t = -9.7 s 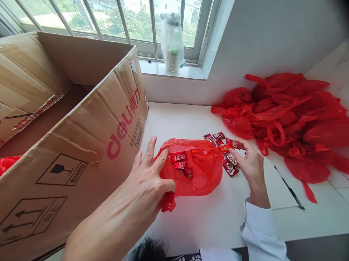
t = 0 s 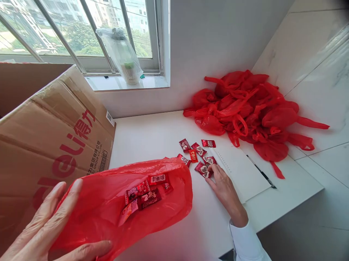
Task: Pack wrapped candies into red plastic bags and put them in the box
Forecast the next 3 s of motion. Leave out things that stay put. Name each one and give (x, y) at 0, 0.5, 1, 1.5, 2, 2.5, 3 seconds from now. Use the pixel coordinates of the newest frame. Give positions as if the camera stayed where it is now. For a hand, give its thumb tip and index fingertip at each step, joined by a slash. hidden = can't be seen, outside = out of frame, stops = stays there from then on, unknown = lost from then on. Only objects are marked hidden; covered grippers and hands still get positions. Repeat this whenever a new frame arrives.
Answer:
red plastic bag: hidden hidden (134, 224) (157, 208) (139, 211) (124, 235) (123, 239)
dark red candy packet: (203, 170) (222, 174) (140, 221) hidden hidden hidden hidden
right hand: (208, 177)/(207, 172) (216, 175)/(214, 171) (178, 195)/(170, 185) (194, 169)/(191, 173) (181, 165)/(186, 166) (118, 190)/(88, 206) (136, 181)/(135, 178)

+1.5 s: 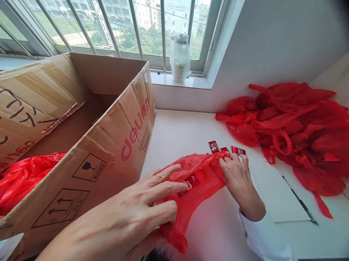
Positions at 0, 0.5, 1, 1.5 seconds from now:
red plastic bag: (194, 185) (201, 174) (200, 182) (190, 188)
left hand: (166, 224)/(183, 220) (187, 187)/(180, 185) (216, 197)/(191, 133) (195, 147)/(204, 159)
right hand: (226, 165)/(220, 169) (229, 154)/(231, 156) (203, 150)/(198, 149) (203, 151)/(195, 150)

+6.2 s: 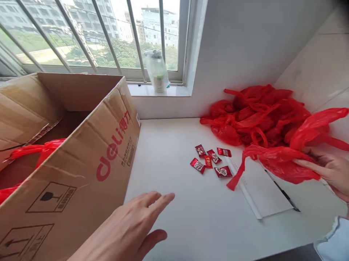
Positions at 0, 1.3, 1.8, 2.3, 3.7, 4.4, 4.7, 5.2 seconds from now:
red plastic bag: (286, 158) (179, 174) (180, 175) (178, 178) (176, 175) (173, 176) (175, 176) (174, 173)
left hand: (158, 228)/(167, 194) (165, 175)/(163, 177) (173, 180)/(179, 172) (172, 168)/(174, 173) (167, 168)/(167, 171) (162, 166)/(164, 173) (173, 177)/(174, 167) (144, 166)/(143, 161)
right hand: (289, 160)/(285, 152) (192, 166)/(195, 170) (183, 174)/(184, 171) (185, 166)/(185, 170) (186, 162)/(188, 165) (186, 172)/(186, 173) (186, 175)/(185, 177) (203, 172)/(196, 154)

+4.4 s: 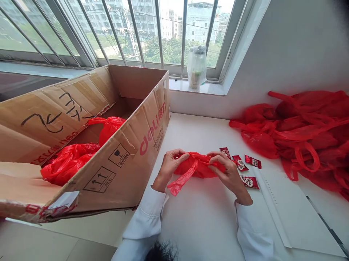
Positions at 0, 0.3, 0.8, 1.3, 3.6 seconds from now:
left hand: (189, 153)/(189, 160) (198, 166)/(201, 157) (174, 148)/(174, 144) (206, 181)/(212, 187) (183, 174)/(185, 172)
right hand: (211, 165)/(210, 166) (210, 168)/(209, 170) (227, 171)/(223, 151) (205, 172)/(202, 173) (204, 164)/(198, 166)

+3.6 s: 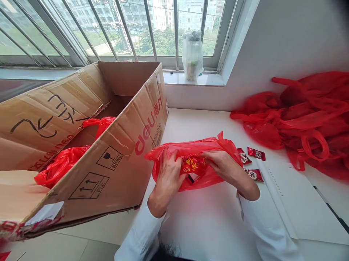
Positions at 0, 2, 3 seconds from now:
red plastic bag: (192, 164) (187, 173) (192, 174)
right hand: (203, 161)/(197, 163) (195, 164)/(187, 162) (207, 162)/(203, 165)

